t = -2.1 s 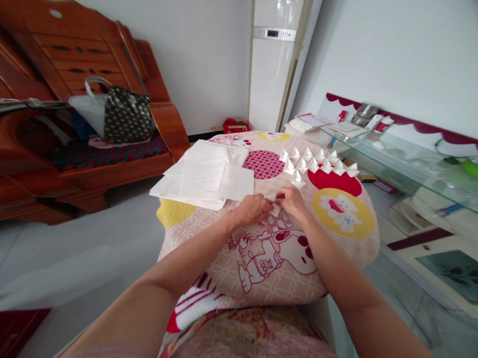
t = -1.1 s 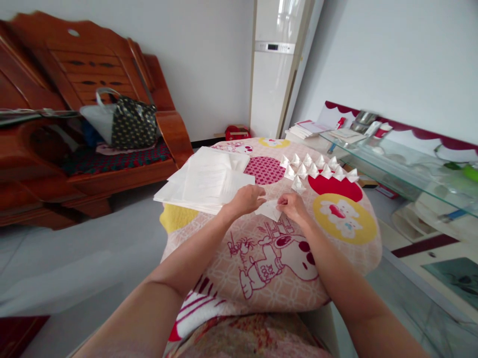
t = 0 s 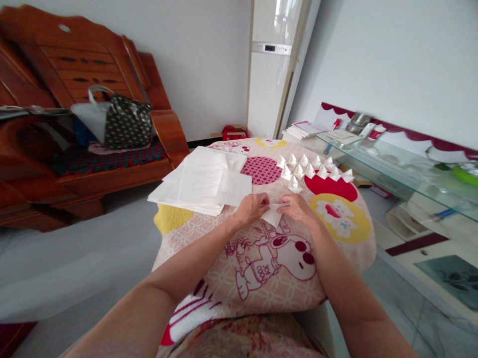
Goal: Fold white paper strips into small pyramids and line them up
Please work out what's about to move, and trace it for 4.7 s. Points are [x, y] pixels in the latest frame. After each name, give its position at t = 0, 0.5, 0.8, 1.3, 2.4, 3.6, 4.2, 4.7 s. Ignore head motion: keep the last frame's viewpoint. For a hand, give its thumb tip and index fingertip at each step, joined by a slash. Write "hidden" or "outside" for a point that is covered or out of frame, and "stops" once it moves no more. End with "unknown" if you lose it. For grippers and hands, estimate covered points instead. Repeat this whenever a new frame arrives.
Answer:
left hand: [266, 208]/[267, 206] [262, 207]/[267, 210] [262, 220]/[262, 224] [256, 211]/[260, 214] [255, 212]/[257, 211] [256, 212]/[257, 211] [254, 210]/[261, 211] [260, 219]/[271, 220]
right hand: [280, 210]/[279, 210] [282, 207]/[279, 213] [281, 222]/[278, 228] [281, 217]/[278, 220] [284, 216]/[283, 220] stops

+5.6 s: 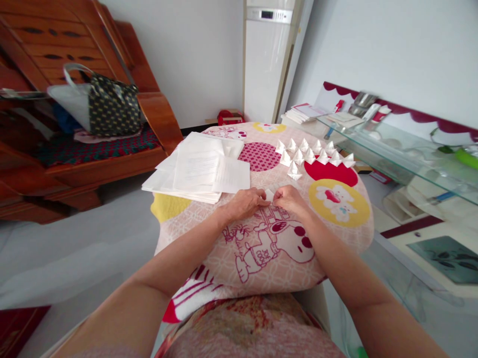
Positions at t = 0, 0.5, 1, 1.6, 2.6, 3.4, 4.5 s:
small folded white paper: [269, 196] [273, 199] [269, 196] [268, 198] [270, 196] [266, 175] [268, 179]
left hand: [261, 204]/[269, 207] [263, 204]/[268, 207] [262, 200]/[265, 202] [256, 202]/[265, 197] [262, 202]/[265, 194] [268, 175]/[261, 179] [263, 172]/[260, 176]
right hand: [276, 204]/[274, 204] [294, 204]/[291, 206] [274, 203]/[273, 204] [273, 203]/[272, 204] [275, 205]/[282, 204] [263, 179]/[265, 180] [270, 174]/[270, 181]

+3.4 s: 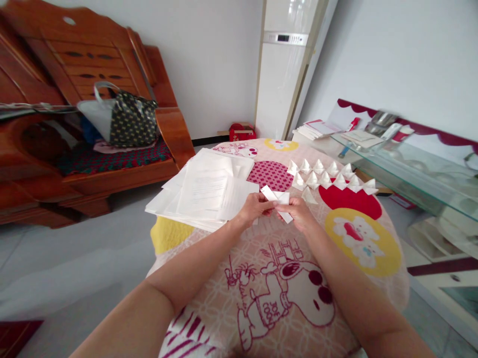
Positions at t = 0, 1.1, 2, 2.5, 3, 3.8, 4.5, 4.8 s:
small folded white paper: [278, 202] [280, 207] [282, 207] [282, 210] [282, 210] [277, 211] stops
left hand: [281, 203]/[272, 205] [275, 200]/[271, 203] [277, 204]/[277, 202] [281, 205]/[276, 206] [280, 202]/[275, 208] [274, 207]/[274, 202] stops
right hand: [275, 207]/[276, 208] [283, 203]/[283, 208] [287, 197]/[286, 207] [283, 201]/[280, 204] [281, 202]/[279, 206] [281, 202]/[281, 212] [284, 200]/[289, 216] [283, 201]/[291, 216]

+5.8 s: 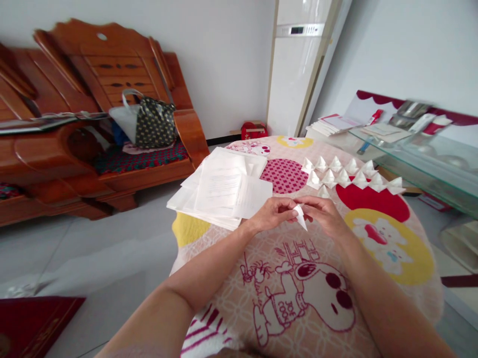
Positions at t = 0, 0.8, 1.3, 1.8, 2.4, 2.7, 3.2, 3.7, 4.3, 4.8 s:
left hand: [302, 215]/[297, 217] [297, 214]/[288, 218] [290, 208]/[287, 210] [299, 214]/[287, 204] [294, 212]/[290, 214] [293, 213]/[289, 215] [294, 203]/[291, 207] [299, 208]/[292, 212] [300, 211]/[292, 216] [294, 203]/[288, 206]
right hand: [299, 208]/[294, 205] [298, 217]/[299, 217] [301, 208]/[299, 202] [296, 206]/[298, 213] [296, 208]/[305, 218] [297, 210]/[307, 219] [298, 211]/[300, 217] [301, 209]/[304, 218] [298, 207]/[302, 215] [312, 196]/[306, 191]

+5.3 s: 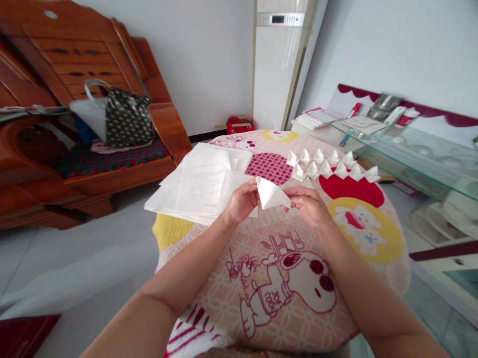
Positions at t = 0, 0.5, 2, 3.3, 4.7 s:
small folded white paper: [271, 195] [270, 187] [277, 205] [276, 207] [266, 197]
left hand: [259, 188]/[261, 186] [257, 187]/[260, 180] [279, 199]/[277, 199] [277, 195]/[278, 198] [265, 183]/[267, 190]
right hand: [292, 201]/[283, 196] [289, 204]/[279, 191] [280, 196]/[282, 205] [278, 202]/[282, 206] [273, 207]/[268, 210]

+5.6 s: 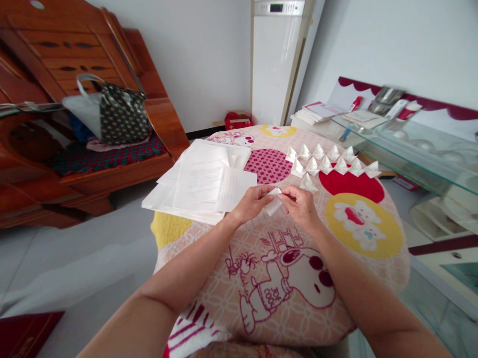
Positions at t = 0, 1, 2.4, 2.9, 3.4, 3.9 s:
small folded white paper: [274, 201] [272, 197] [273, 198] [281, 194] stops
left hand: [279, 197]/[282, 196] [273, 188]/[275, 190] [273, 189]/[275, 174] [278, 195]/[272, 195] [276, 188]/[270, 197] [281, 192]/[269, 206]
right hand: [278, 195]/[280, 201] [286, 189]/[287, 190] [280, 192]/[280, 194] [288, 188]/[288, 190] stops

